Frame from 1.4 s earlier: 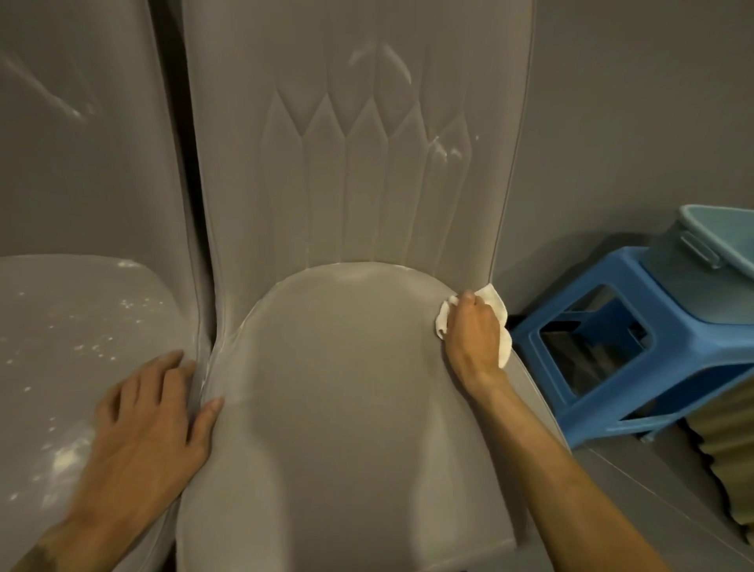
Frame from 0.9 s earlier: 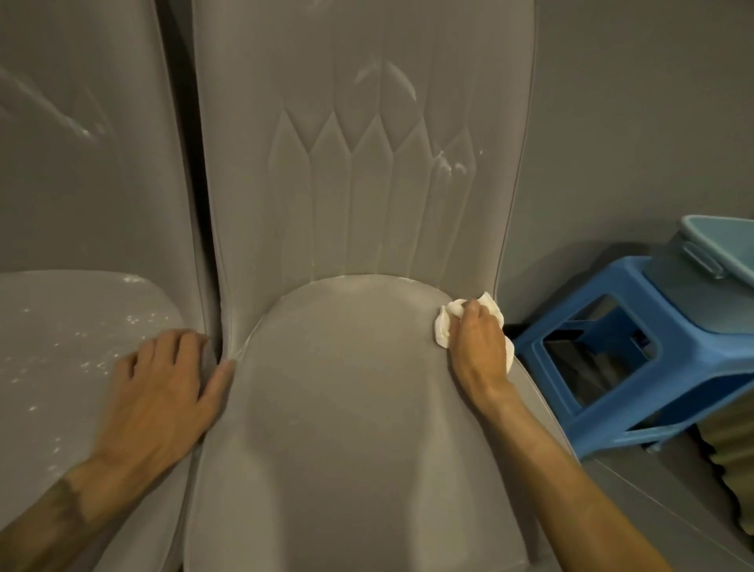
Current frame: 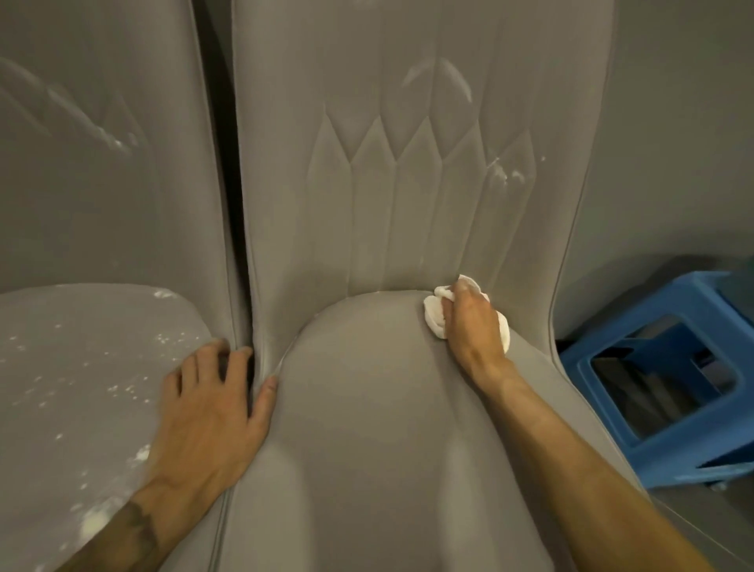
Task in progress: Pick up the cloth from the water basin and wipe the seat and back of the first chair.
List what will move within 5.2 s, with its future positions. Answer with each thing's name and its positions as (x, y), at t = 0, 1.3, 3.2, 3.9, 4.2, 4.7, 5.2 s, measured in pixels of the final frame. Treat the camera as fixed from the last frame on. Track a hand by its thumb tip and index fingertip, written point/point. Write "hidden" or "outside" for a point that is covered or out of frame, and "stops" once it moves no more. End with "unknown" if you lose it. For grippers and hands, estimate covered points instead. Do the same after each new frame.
white cloth: (465, 314) (386, 307) (325, 357) (362, 361) (490, 170) (554, 71) (548, 109)
left hand: (267, 382)/(240, 366) (265, 381)/(241, 364) (242, 385)/(244, 362) (277, 316)/(240, 276) (293, 133)/(235, 67) (300, 68)/outside (299, 70)/outside
right hand: (460, 293)/(456, 303) (363, 295)/(372, 303) (300, 343)/(302, 334) (347, 336)/(359, 348) (498, 140)/(497, 144) (523, 85)/(527, 64) (518, 116)/(517, 91)

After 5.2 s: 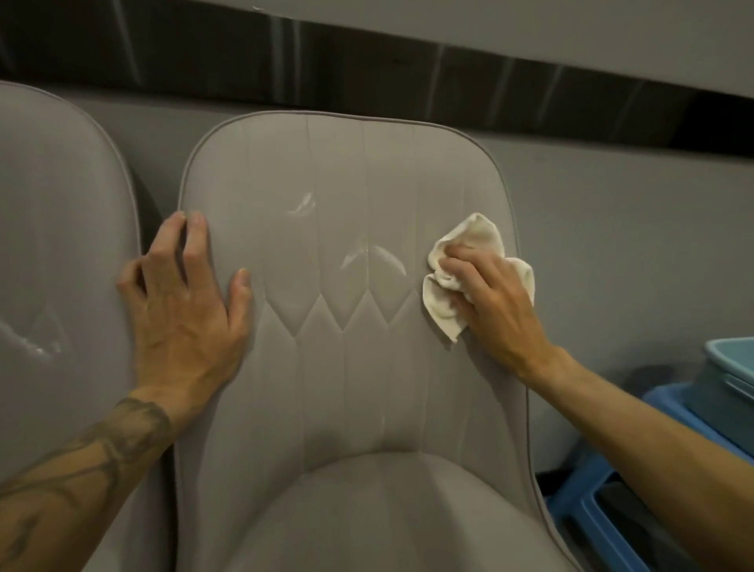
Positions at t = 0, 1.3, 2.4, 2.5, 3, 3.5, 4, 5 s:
white cloth: (475, 276) (458, 377) (439, 275) (434, 253) (407, 258) (391, 290) (390, 316) (390, 323)
right hand: (451, 282)/(445, 263) (435, 369)/(433, 362) (406, 264)/(420, 256) (409, 234)/(425, 231) (381, 245)/(396, 238) (362, 281)/(375, 271) (360, 310)/(369, 297) (363, 310)/(377, 302)

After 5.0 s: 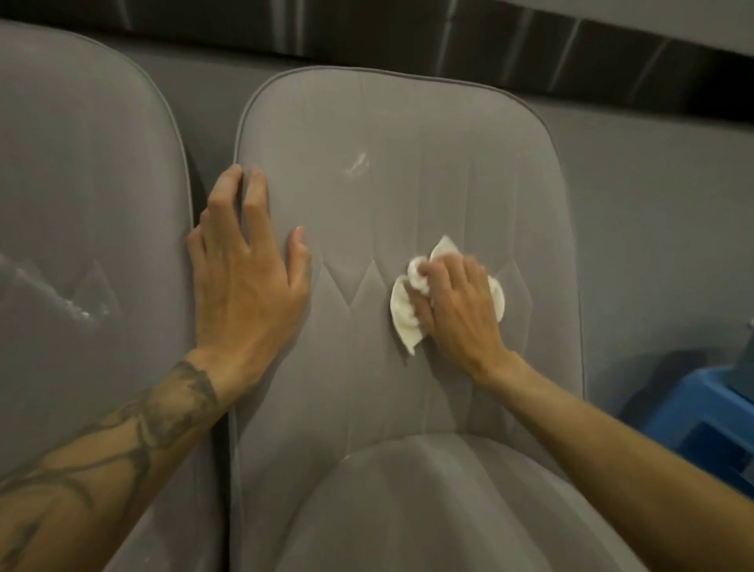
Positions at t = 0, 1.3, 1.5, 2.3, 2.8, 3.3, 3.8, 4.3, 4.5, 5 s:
white cloth: (442, 294) (441, 291) (463, 273) (433, 336) (420, 188) (400, 363) (402, 371) (402, 278) (383, 145) (364, 153)
right hand: (413, 280)/(426, 272) (413, 284)/(422, 272) (435, 266)/(444, 254) (409, 334)/(406, 316) (391, 166)/(404, 154) (371, 360)/(377, 344) (377, 372)/(371, 355) (374, 266)/(381, 252) (358, 116)/(375, 108) (337, 130)/(351, 117)

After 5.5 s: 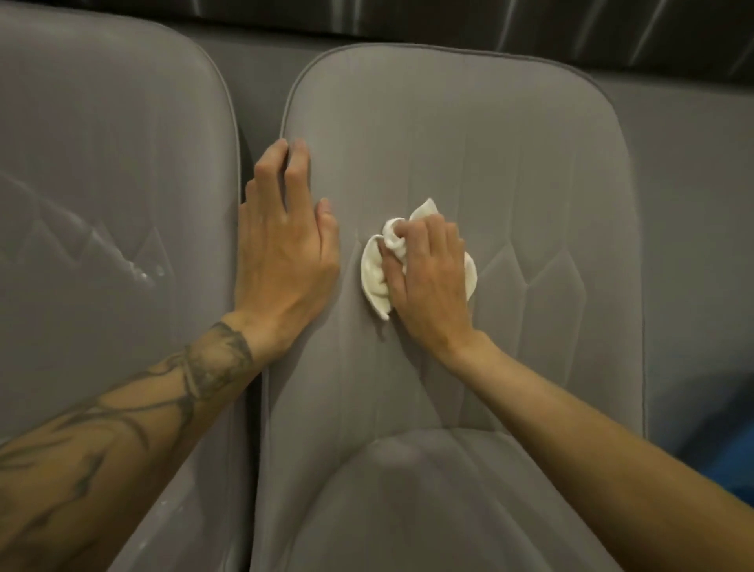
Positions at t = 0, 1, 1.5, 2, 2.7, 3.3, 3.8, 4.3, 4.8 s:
white cloth: (413, 259) (382, 139) (323, 95) (296, 213) (331, 439) (307, 440) outside (549, 474) (393, 482)
left hand: (321, 201)/(295, 145) (260, 249)/(256, 200) (245, 255)/(237, 201) (243, 258)/(236, 202) (248, 255)/(238, 204) (257, 252)/(242, 206) (263, 260)/(242, 214) (304, 435)/(277, 363) (200, 514)/(207, 419)
right hand: (392, 240)/(402, 232) (355, 107)/(371, 99) (288, 55)/(309, 38) (268, 199)/(286, 177) (316, 426)/(315, 406) (280, 436)/(281, 413) outside (525, 437)/(534, 432) (376, 455)/(390, 449)

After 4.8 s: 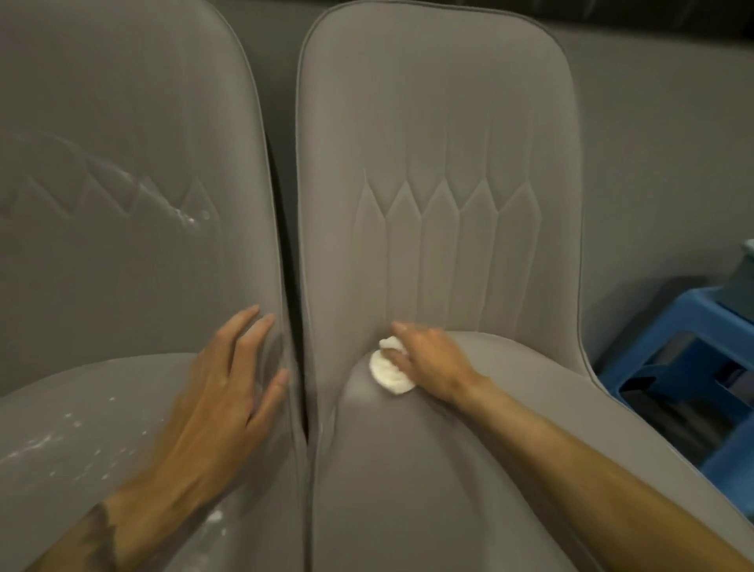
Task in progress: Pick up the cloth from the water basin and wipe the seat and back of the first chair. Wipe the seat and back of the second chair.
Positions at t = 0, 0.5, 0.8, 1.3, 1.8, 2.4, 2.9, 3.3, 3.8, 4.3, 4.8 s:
white cloth: (401, 366) (376, 407) (255, 435) (219, 445) (188, 408) (204, 392) (168, 391) (166, 393) (113, 411) (130, 439) (91, 477)
left hand: (284, 374)/(270, 320) (197, 404)/(200, 356) (106, 448)/(128, 428) outside outside outside outside outside outside outside outside
right hand: (386, 348)/(396, 345) (334, 386)/(355, 395) (262, 397)/(274, 403) (182, 428)/(209, 412) (157, 391)/(176, 381) (185, 369)/(206, 360) (140, 369)/(162, 361) (141, 373)/(162, 365) (76, 402)/(94, 394) (91, 434)/(107, 425) (63, 476)/(81, 459)

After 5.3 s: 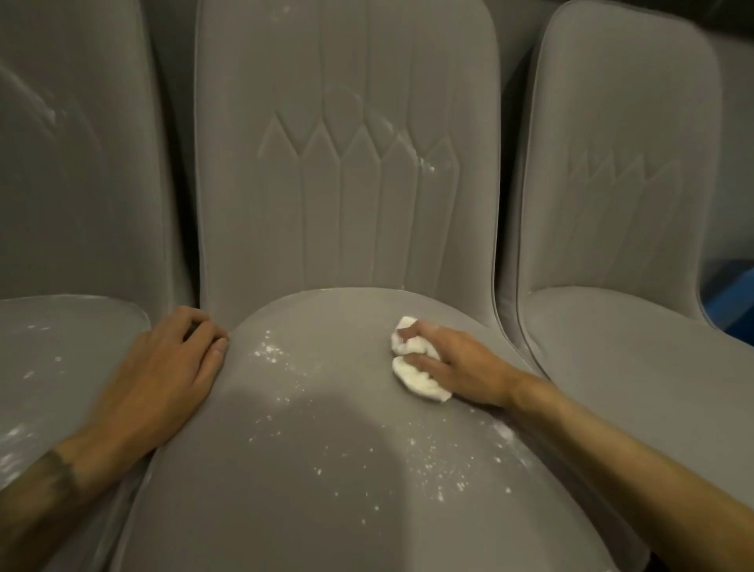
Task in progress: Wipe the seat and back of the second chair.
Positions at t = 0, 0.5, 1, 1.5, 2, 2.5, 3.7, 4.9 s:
white cloth: (422, 360) (401, 338) (356, 328) (329, 327) (280, 353) (257, 380) (230, 408) (219, 436)
left hand: (219, 342)/(225, 346) (221, 340)/(223, 347) (219, 337)/(224, 346) (218, 338)/(220, 349) (209, 342)/(217, 346) (203, 348)/(215, 342) (198, 350)/(207, 342) (177, 371)/(192, 328)
right hand: (406, 356)/(401, 344) (386, 332)/(383, 324) (347, 315)/(348, 310) (311, 315)/(315, 309) (264, 339)/(267, 329) (235, 368)/(238, 356) (203, 398)/(210, 380) (180, 424)/(190, 399)

